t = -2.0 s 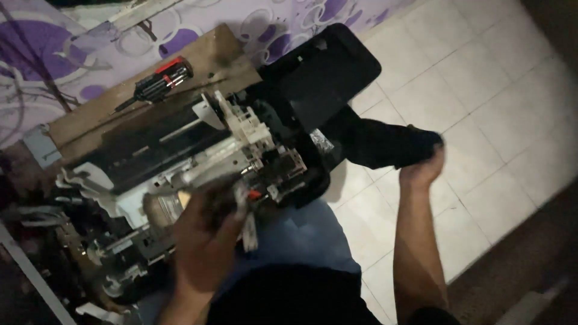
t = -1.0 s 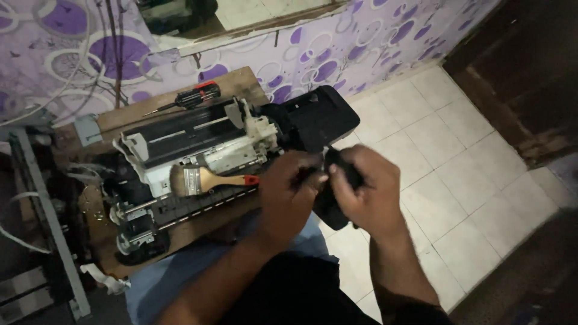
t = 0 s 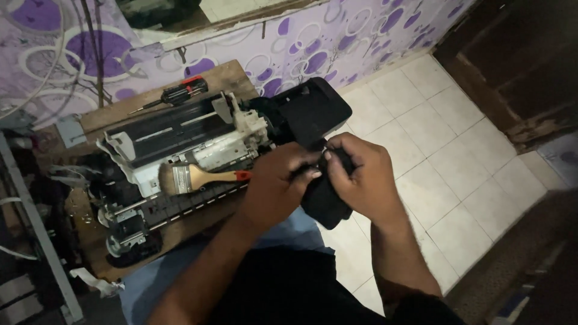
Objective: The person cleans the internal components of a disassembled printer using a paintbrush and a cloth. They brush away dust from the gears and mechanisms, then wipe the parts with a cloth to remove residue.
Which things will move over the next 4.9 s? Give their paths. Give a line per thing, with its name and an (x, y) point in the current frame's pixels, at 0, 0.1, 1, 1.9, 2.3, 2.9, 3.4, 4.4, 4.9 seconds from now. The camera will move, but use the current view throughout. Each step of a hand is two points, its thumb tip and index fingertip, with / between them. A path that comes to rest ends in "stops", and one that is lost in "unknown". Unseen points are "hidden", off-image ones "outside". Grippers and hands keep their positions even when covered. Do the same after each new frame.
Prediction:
left hand: (317, 167)/(323, 154) (319, 167)/(323, 159) (323, 158)/(324, 146) (324, 157)/(324, 150) (327, 156)/(328, 151) (321, 148)/(324, 145) (319, 143)/(326, 143) (322, 153)/(323, 148) (311, 153)/(318, 143)
right hand: (329, 153)/(327, 152) (336, 147)/(329, 150) (330, 157)/(329, 150) (330, 158)/(329, 158) (331, 154)/(338, 146) (319, 171)/(317, 171) (317, 166)/(318, 165) (314, 180)/(316, 178) (319, 175)/(322, 173)

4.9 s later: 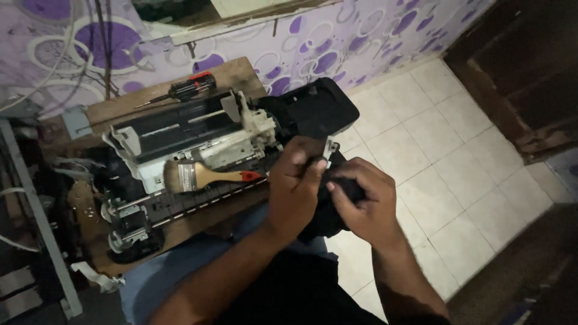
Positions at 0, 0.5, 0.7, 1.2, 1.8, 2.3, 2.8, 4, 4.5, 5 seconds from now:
black cloth: (331, 200) (334, 200) (331, 201) (326, 196) (329, 205) (320, 203) (320, 206) (332, 201) (331, 208) (334, 211)
left hand: (319, 156)/(325, 146) (331, 157)/(337, 149) (329, 159)/(331, 150) (315, 150)/(322, 144) (323, 153)/(325, 145) (320, 148)/(320, 143) (320, 153)/(320, 145) (328, 168)/(324, 165) (325, 175)/(325, 174) (327, 180)/(329, 182)
right hand: (326, 180)/(329, 177) (332, 174)/(334, 169) (329, 172)/(333, 166) (332, 166)/(333, 166) (330, 175)/(333, 164) (324, 177)/(324, 172) (320, 177)/(323, 175) (340, 162)/(342, 161) (339, 160)/(345, 158) (338, 164)/(352, 140)

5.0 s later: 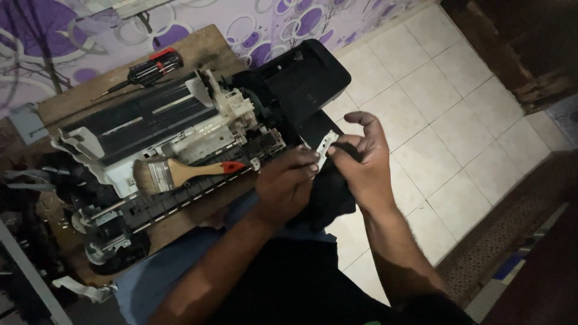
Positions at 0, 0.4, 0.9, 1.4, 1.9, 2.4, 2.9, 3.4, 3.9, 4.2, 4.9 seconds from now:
black cloth: (331, 191) (338, 198) (372, 135) (322, 127) stops
small white plastic printer part: (323, 150) (330, 152) (298, 145) (167, 188) (209, 164) (253, 145) (268, 133) (266, 119) (260, 121) stops
left hand: (318, 171)/(321, 172) (321, 168)/(322, 172) (282, 164)/(286, 168) (152, 201)/(153, 193) (194, 169)/(194, 176) (243, 157)/(247, 148) (257, 143)/(262, 138) (248, 139)/(248, 131) (232, 144)/(230, 138) (235, 147)/(232, 142) (248, 152)/(244, 135)
right hand: (330, 149)/(344, 120) (328, 155)/(327, 115) (399, 82)/(402, 73) (336, 114)/(346, 99) (364, 121)/(370, 114) (278, 150)/(277, 132) (276, 131)/(276, 119) (280, 115)/(278, 117) (278, 117)/(276, 119) (273, 121)/(273, 122) (281, 121)/(277, 121)

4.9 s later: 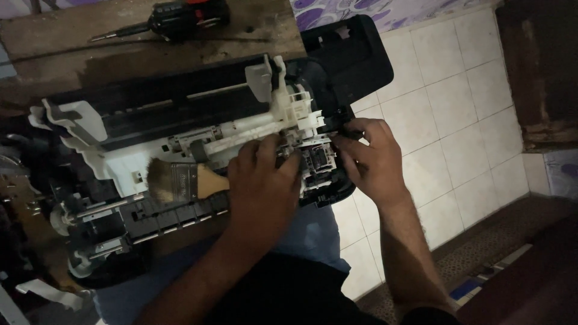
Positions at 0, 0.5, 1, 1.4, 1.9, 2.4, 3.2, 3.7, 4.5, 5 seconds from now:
left hand: (292, 172)/(296, 153) (298, 172)/(302, 157) (299, 171)/(302, 156) (298, 173)/(302, 159) (301, 174)/(299, 157) (286, 174)/(290, 157) (304, 147)/(309, 143) (307, 150)/(309, 146) (302, 146)/(301, 157) (303, 154)/(301, 154)
right hand: (339, 142)/(335, 140) (335, 141)/(334, 141) (335, 138)/(331, 142) (340, 138)/(335, 139) (337, 140)/(339, 135) (336, 139)/(335, 140) (367, 138)/(366, 133) (357, 147)/(356, 142) (343, 137)/(342, 135) (338, 136)/(338, 136)

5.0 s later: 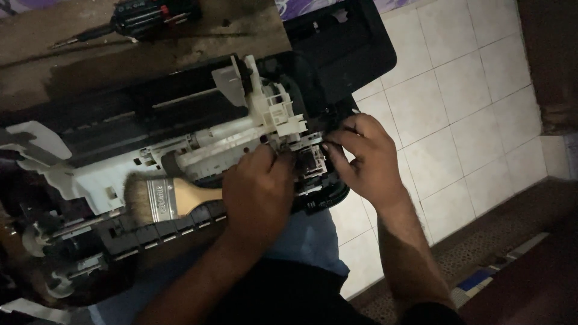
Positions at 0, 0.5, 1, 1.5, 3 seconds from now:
small white plastic printer part: (307, 141) (307, 139) (307, 138) (307, 140) (263, 205)
left hand: (287, 160)/(285, 161) (294, 165)/(297, 152) (295, 164)/(300, 147) (294, 176)/(293, 157) outside
right hand: (326, 139)/(326, 139) (329, 141)/(323, 138) (331, 144)/(322, 138) (334, 147)/(321, 138) (347, 223)/(416, 237)

